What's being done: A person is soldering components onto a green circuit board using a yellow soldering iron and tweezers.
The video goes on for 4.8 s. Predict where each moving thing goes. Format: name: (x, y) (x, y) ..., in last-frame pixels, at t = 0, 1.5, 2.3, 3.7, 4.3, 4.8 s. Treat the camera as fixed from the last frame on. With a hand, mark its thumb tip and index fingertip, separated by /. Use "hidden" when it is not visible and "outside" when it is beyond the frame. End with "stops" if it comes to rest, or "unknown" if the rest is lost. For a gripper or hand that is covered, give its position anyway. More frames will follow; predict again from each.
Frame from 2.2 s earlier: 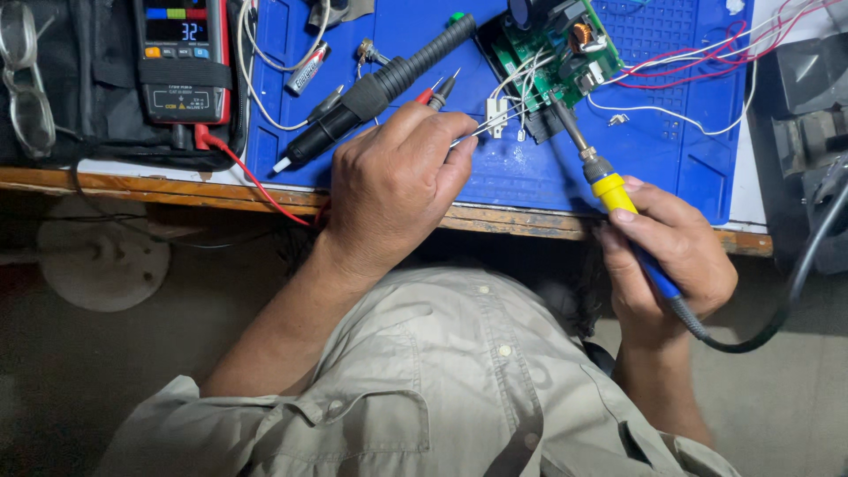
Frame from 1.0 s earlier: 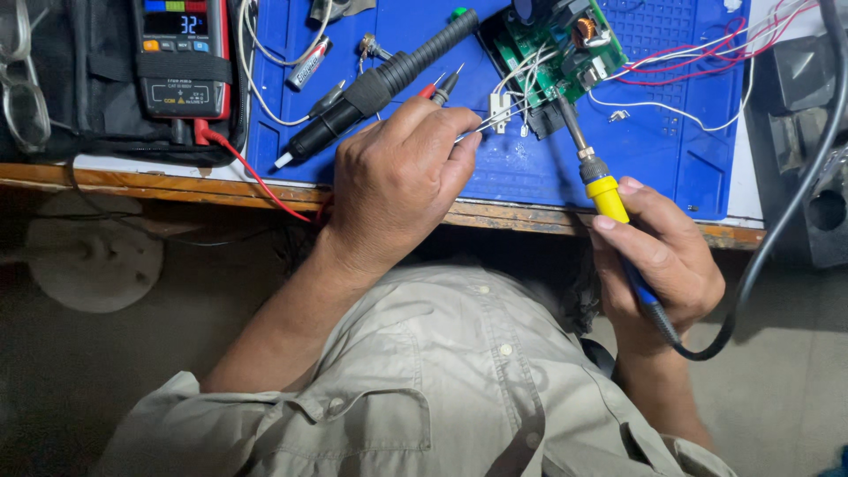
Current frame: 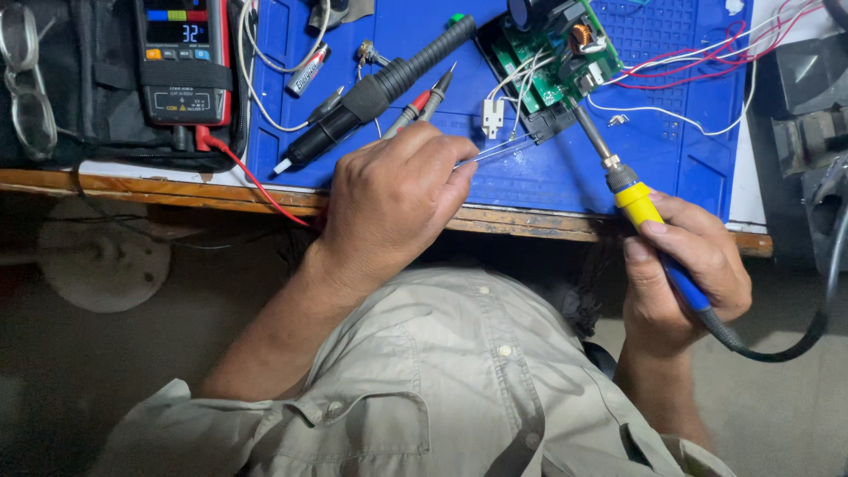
yellow and blue soldering iron: (639, 207) (640, 204) (635, 199) (633, 189) stops
metal tweezers: (488, 154) (497, 119) stops
left hand: (467, 160)/(465, 157) (480, 117)/(479, 128) (473, 119)/(476, 120) stops
right hand: (632, 237)/(649, 228) (638, 237)/(656, 225) (631, 230)/(650, 221) (631, 220)/(644, 208) stops

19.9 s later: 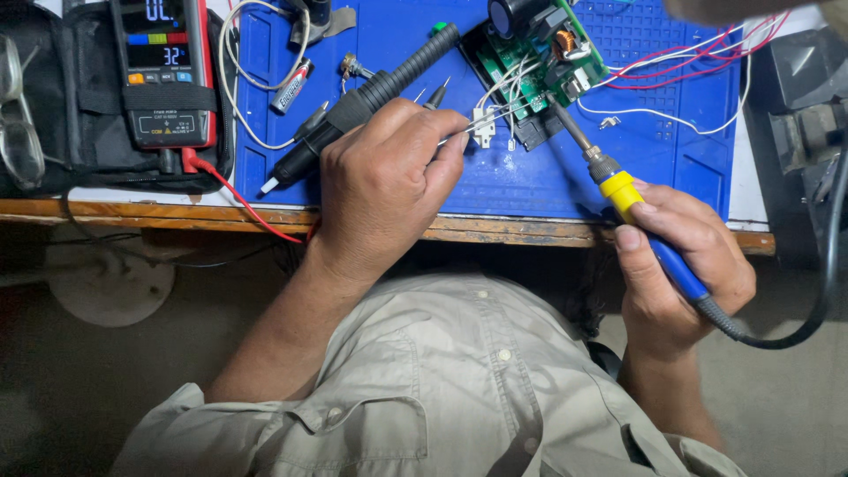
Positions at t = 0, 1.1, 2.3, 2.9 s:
yellow and blue soldering iron: (621, 193) (617, 198) (629, 201) (657, 200)
metal tweezers: (482, 122) (475, 121) (475, 121) (474, 166)
left hand: (451, 130)/(457, 128) (446, 130)/(453, 128) (446, 131)/(450, 129) (445, 159)/(432, 164)
right hand: (625, 225)/(643, 209) (621, 228)/(634, 215) (635, 233)/(655, 211) (687, 237)/(693, 203)

